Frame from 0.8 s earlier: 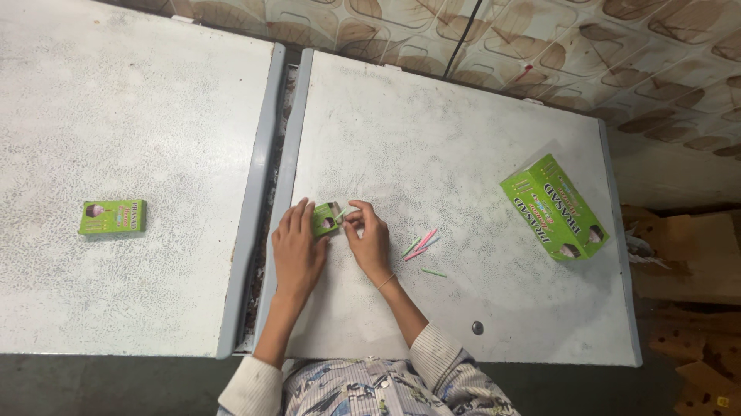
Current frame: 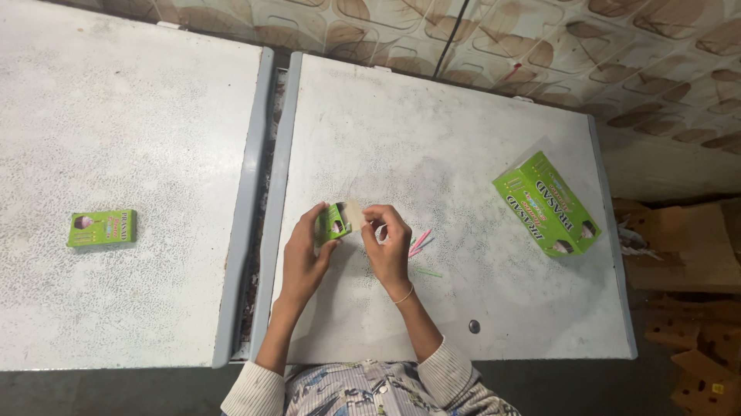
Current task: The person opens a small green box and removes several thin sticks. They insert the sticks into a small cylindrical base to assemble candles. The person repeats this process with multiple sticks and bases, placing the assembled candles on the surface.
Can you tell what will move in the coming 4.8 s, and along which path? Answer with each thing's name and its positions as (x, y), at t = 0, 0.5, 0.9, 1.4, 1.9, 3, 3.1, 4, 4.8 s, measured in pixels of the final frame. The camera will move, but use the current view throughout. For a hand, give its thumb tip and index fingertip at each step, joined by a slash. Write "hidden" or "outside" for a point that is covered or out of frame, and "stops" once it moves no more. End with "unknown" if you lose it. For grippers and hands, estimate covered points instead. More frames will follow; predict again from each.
small green candle box: (331, 222) (338, 231) (339, 234) (335, 236) (335, 236) (337, 238) (336, 238) (343, 235) (343, 235)
thin green candle: (430, 273) (430, 273) (430, 273) (407, 267) (400, 262) (361, 234) (359, 236) hidden hidden
left hand: (337, 242)/(321, 204) (338, 249)/(332, 211) (329, 261)/(342, 222) (390, 283)/(383, 251) (393, 266)/(381, 236) (331, 263)/(309, 238) (331, 263)/(309, 238) (330, 261)/(309, 238) (377, 272)/(372, 256)
right hand: (364, 222)/(364, 215) (372, 242)/(353, 231) (434, 270)/(432, 253) (415, 271)/(417, 268) (411, 265)/(422, 260) (368, 230)/(371, 227) (362, 234)/(366, 232) (401, 246)/(396, 233) (420, 257)/(419, 247)

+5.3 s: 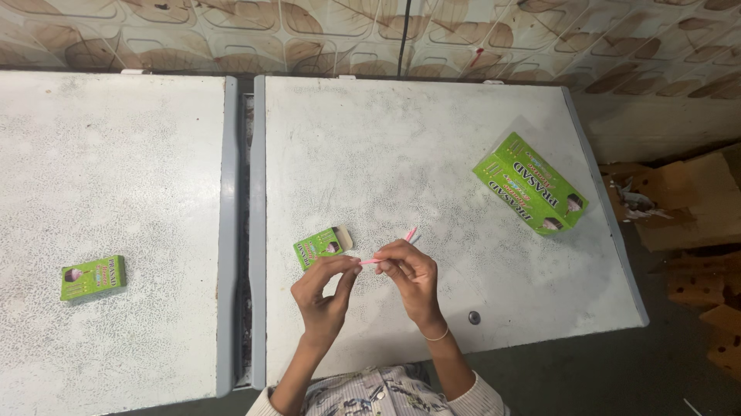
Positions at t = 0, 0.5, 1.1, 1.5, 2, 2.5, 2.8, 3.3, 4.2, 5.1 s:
thin pink candle: (370, 261) (357, 243) hidden hidden hidden hidden hidden hidden hidden hidden
thin green candle: (392, 245) (392, 245) (392, 245) (392, 245) (379, 258) (362, 274) (371, 272) (362, 268) hidden hidden
left hand: (357, 268)/(354, 261) (323, 261)/(325, 254) (306, 272)/(294, 255) (306, 270)/(289, 253) (310, 271)/(306, 254) (359, 278)/(351, 265) (356, 283)/(347, 270) (348, 275)/(339, 265) (317, 264)/(293, 247) (317, 262)/(290, 246)
right hand: (382, 263)/(378, 257) (370, 240)/(367, 236) (340, 245)/(340, 238) (351, 249)/(343, 239) (389, 254)/(389, 251) (363, 274)/(370, 270) (376, 274)/(383, 267) (374, 267)/(378, 261) (350, 245)/(342, 239) (349, 258)/(342, 236)

